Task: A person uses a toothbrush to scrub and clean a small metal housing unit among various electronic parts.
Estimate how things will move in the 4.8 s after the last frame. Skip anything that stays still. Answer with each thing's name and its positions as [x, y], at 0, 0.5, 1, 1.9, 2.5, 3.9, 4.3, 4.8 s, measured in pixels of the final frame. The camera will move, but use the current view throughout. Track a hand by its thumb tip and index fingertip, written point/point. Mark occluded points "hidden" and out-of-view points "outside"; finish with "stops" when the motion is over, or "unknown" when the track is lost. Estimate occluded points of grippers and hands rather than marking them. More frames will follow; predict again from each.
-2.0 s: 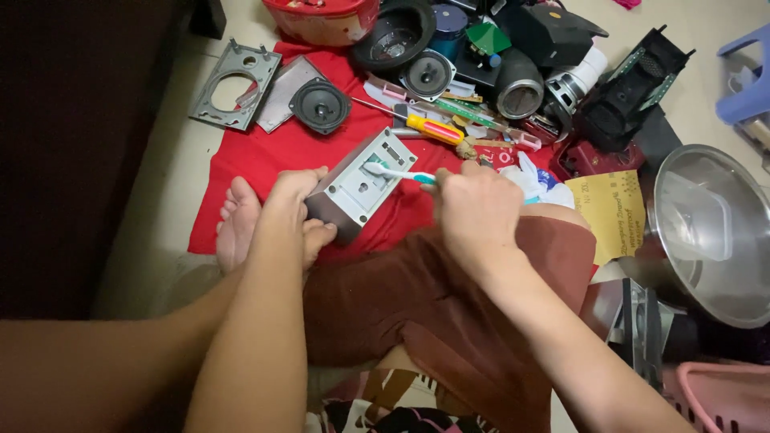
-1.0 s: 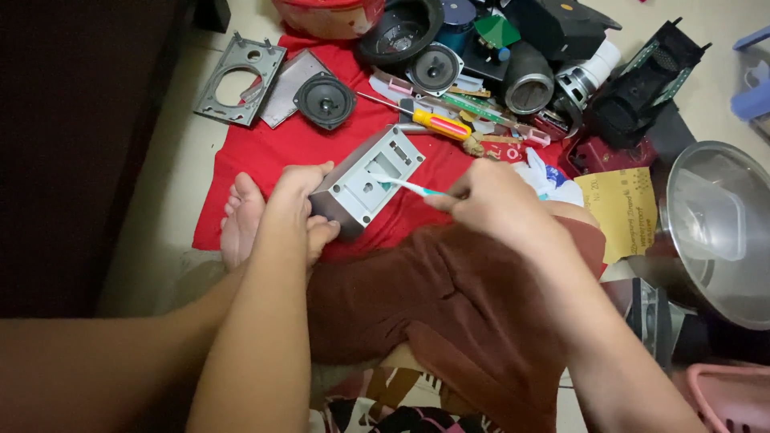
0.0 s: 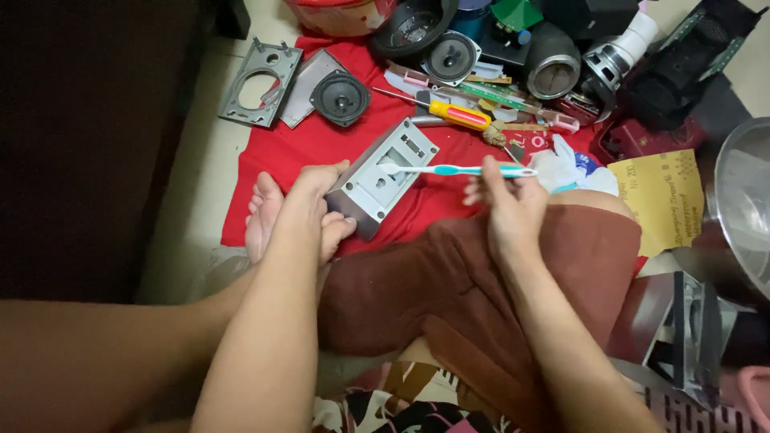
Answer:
white and teal toothbrush: [457, 171] [459, 172] [456, 174] [466, 172] [453, 168] [485, 164] stops
left hand: [357, 169]/[337, 187] [345, 190]/[341, 179] [354, 160]/[335, 191] [350, 166]/[337, 184] [345, 162]/[334, 176] [342, 173]/[328, 185] [344, 164]/[334, 177] [343, 162]/[332, 177]
right hand: [494, 153]/[492, 161] [488, 157]/[478, 176] [475, 161]/[471, 188] [474, 165]/[475, 174] [508, 152]/[491, 163] [535, 153]/[516, 160] stops

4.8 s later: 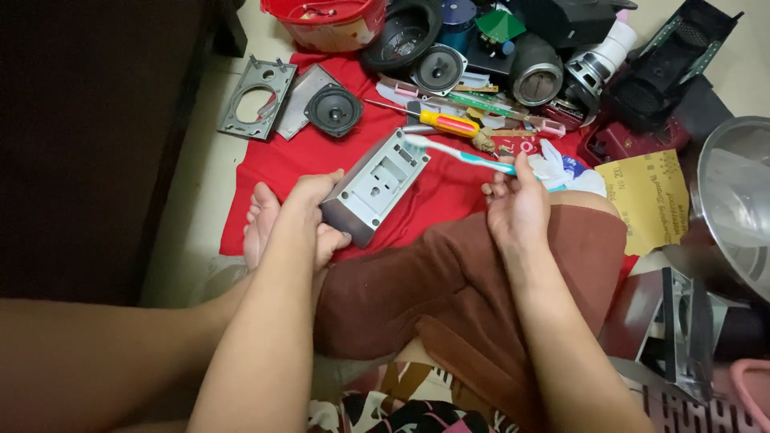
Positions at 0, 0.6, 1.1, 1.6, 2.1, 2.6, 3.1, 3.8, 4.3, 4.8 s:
white and teal toothbrush: [479, 161] [475, 169] [479, 160] [475, 162] [472, 173] [475, 167] [474, 157] [458, 151] [447, 158] [448, 154]
left hand: [340, 170]/[330, 184] [339, 169]/[332, 185] [318, 170]/[297, 195] [338, 225]/[336, 214] [339, 231]/[336, 214] [339, 235]/[334, 216] [327, 189]/[288, 205] [324, 187]/[291, 207] [321, 206]/[308, 200] [339, 228]/[313, 212]
right hand: [527, 150]/[504, 157] [526, 148]/[502, 158] [528, 150]/[507, 158] [524, 152]/[501, 160] [522, 156]/[502, 163] [524, 158]/[503, 163] [519, 154]/[498, 159] [499, 155]/[478, 156] stops

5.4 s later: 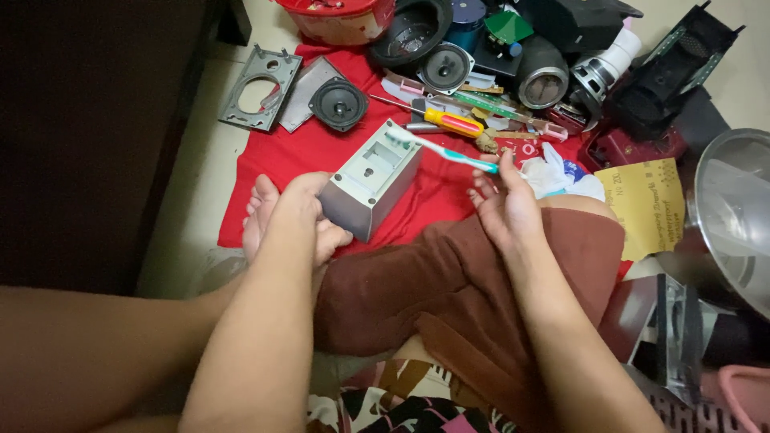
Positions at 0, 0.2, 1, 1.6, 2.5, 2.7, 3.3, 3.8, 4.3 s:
gray speaker housing: [371, 178] [373, 181] [375, 181] [371, 176] [367, 166] stops
white and teal toothbrush: [457, 156] [459, 161] [467, 158] [467, 153] [470, 145] [460, 153] [449, 152] [441, 152] [427, 157]
left hand: [316, 188]/[313, 203] [326, 178]/[331, 191] [334, 173]/[341, 191] [334, 172]/[341, 190] [325, 166]/[328, 180] [325, 164]/[330, 178] [323, 164]/[306, 182] [349, 219]/[347, 198] [352, 213]/[362, 200]
right hand: [513, 149]/[487, 155] [514, 156]/[486, 161] [524, 150]/[493, 154] [524, 141]/[496, 150] [522, 139]/[499, 147] [514, 142]/[495, 150] [492, 150]/[473, 156] [483, 150]/[464, 155] [470, 154]/[450, 153]

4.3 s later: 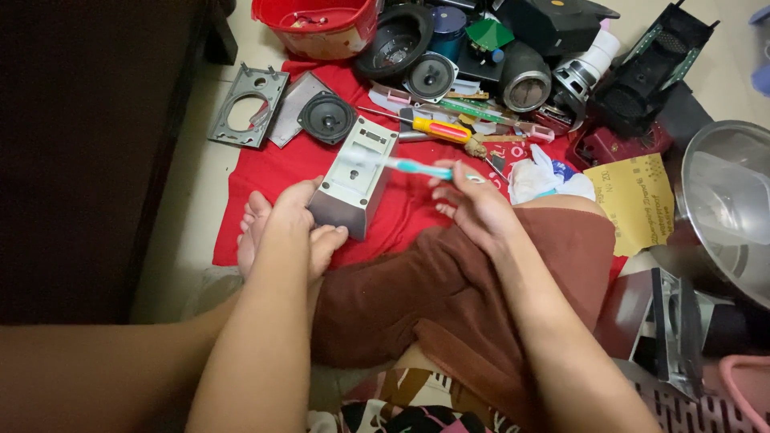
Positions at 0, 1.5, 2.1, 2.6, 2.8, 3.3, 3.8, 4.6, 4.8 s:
white and teal toothbrush: [415, 167] [423, 186] [444, 172] [442, 174] [446, 170] [446, 168] [436, 160] [440, 165] [434, 173]
left hand: [342, 226]/[352, 212] [341, 230]/[346, 209] [337, 227]/[327, 192] [336, 213]/[332, 209] [338, 225]/[329, 199] [337, 228]/[327, 194] [337, 225]/[333, 193] [337, 230]/[322, 189] [337, 226]/[325, 190]
right hand: [458, 163]/[438, 162] [474, 155]/[449, 169] [488, 152]/[464, 168] [485, 155]/[461, 169] [488, 155]/[466, 169] [486, 156]/[464, 169] [480, 145]/[459, 158] [480, 154]/[459, 165] [479, 155]/[456, 166]

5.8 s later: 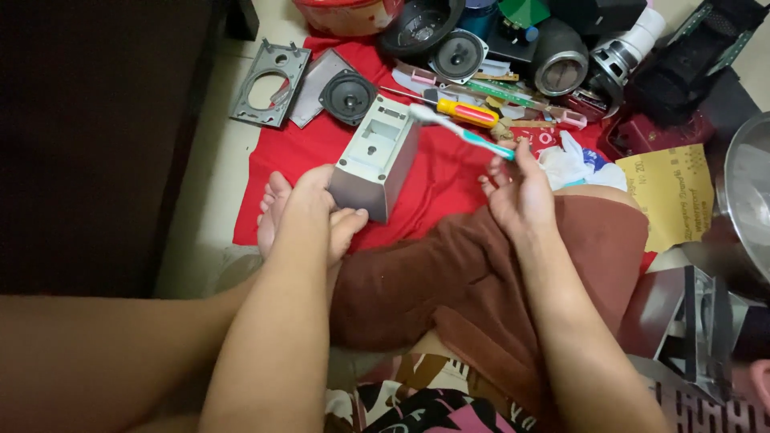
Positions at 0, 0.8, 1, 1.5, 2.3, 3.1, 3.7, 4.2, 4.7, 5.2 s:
gray speaker housing: [375, 158] [376, 162] [376, 165] [388, 172] [383, 163] stops
white and teal toothbrush: [476, 140] [471, 134] [460, 144] [455, 150] [464, 143] [464, 148] [455, 169] [466, 156] [468, 146] [443, 146]
left hand: [354, 215]/[344, 193] [354, 219]/[345, 197] [336, 172]/[342, 181] [353, 153]/[348, 160] [348, 153]/[345, 171] [344, 155]/[340, 171] [340, 155]/[348, 175] [353, 177]/[350, 193] [343, 157]/[349, 175] [347, 155]/[340, 171]
right hand: [520, 139]/[496, 146] [520, 138]/[499, 138] [512, 141]/[489, 142] [510, 145]/[486, 146] [510, 145]/[492, 151] [509, 147]/[487, 152] [505, 149]/[482, 159] [513, 147]/[490, 155] [520, 143]/[500, 150] [470, 125]/[462, 146]

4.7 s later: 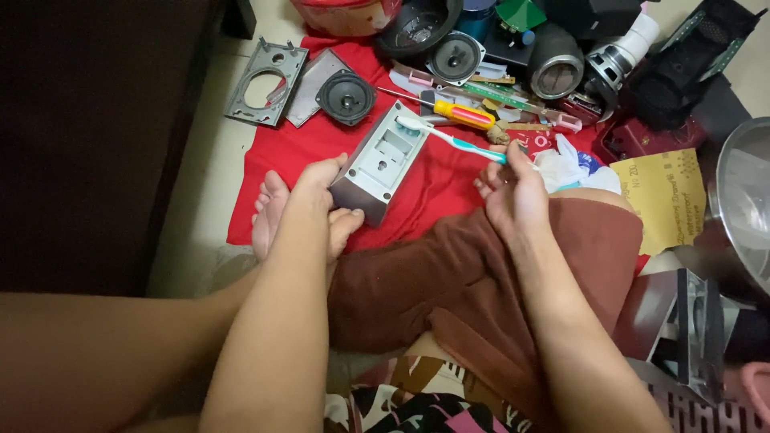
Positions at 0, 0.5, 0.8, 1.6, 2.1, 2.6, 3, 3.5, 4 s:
white and teal toothbrush: [466, 146] [441, 146] [425, 153] [390, 184] [409, 161] [439, 113] [437, 101] [438, 101] [459, 119]
right hand: [518, 143]/[497, 150] [467, 125]/[459, 145] [420, 154]/[420, 151] [367, 165]/[381, 196] [390, 145]/[390, 181] [432, 92]/[415, 114] [432, 78]/[413, 108] [434, 77]/[416, 108] [452, 101]/[444, 143]

